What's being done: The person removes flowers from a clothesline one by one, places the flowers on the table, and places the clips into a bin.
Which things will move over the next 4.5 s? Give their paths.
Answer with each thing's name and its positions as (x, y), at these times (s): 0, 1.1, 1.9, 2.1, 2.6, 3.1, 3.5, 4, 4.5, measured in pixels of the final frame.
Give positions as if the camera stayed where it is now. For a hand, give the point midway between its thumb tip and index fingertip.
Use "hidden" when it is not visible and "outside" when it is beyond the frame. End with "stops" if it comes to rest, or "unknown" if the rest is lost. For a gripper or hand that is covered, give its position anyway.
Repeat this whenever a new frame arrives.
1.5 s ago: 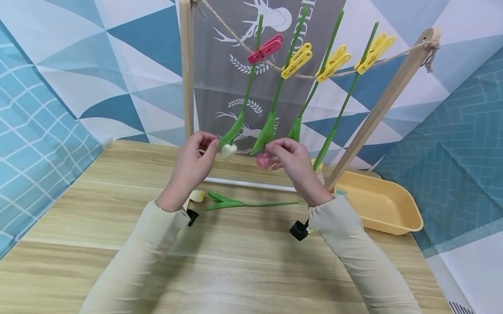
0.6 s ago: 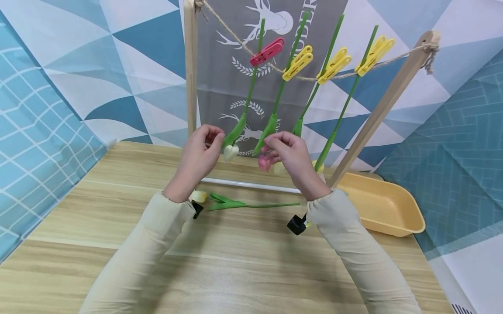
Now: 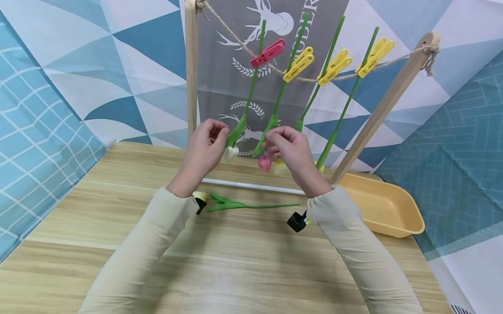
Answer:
white artificial tulip: (248, 103) (248, 103) (248, 103) (248, 103) (248, 103) (248, 103) (248, 103) (248, 103) (248, 84)
left hand: (222, 129) (228, 119) (235, 114) (237, 111) (241, 106) (242, 103) (243, 96) (250, 89) (252, 82)
right hand: (262, 135) (261, 122) (260, 115) (260, 113) (259, 105) (258, 95) (259, 85) (268, 70) (274, 56)

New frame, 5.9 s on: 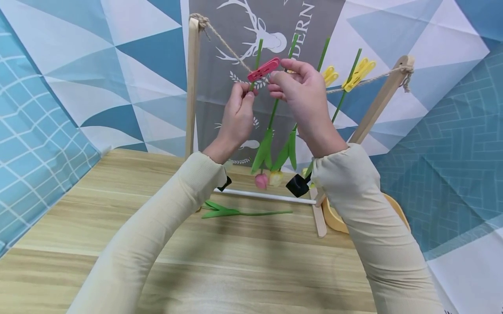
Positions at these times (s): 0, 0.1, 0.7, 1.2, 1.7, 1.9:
right hand: (272, 64) (271, 63) (265, 55) (262, 62) (262, 62) unknown

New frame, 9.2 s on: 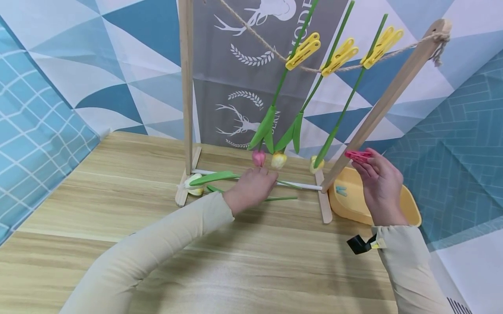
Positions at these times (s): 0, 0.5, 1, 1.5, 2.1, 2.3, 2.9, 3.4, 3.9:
red clothespin: (359, 156) (360, 159) (366, 166) (367, 173) (365, 178) (364, 178) (362, 180) (361, 182) (359, 184)
white artificial tulip: (240, 177) (240, 179) (239, 181) (239, 183) (240, 184) (240, 185) (240, 188) (239, 190) (239, 194)
left hand: (270, 183) (266, 186) (267, 186) (268, 187) (268, 190) (268, 191) (267, 194) (267, 196) (263, 197)
right hand: (366, 150) (368, 153) (374, 160) (373, 168) (371, 174) (369, 175) (369, 176) (369, 178) (365, 179)

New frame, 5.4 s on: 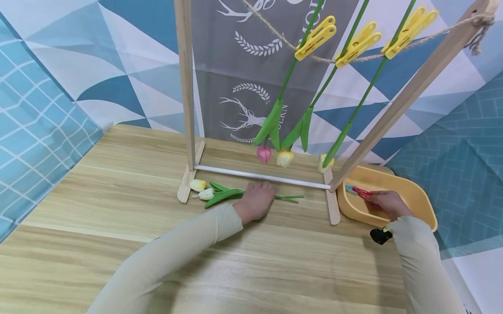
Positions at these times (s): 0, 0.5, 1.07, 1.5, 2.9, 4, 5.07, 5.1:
left hand: (269, 197) (269, 196) (267, 195) (263, 192) (242, 182) (231, 169) (231, 154) (231, 153)
right hand: (365, 198) (365, 198) (372, 191) (368, 186) (335, 183) (317, 179) (310, 171) (310, 170)

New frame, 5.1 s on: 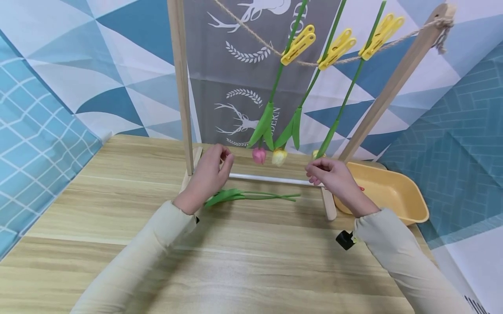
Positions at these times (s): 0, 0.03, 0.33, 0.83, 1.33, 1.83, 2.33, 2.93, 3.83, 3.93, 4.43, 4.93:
left hand: (227, 156) (227, 155) (229, 152) (232, 147) (234, 140) (237, 134) (242, 127) (247, 120) (254, 107) (254, 106) (260, 98) (264, 89)
right hand: (302, 168) (302, 168) (300, 161) (298, 153) (298, 142) (296, 130) (295, 119) (297, 106) (300, 83) (301, 81) (301, 63) (303, 49)

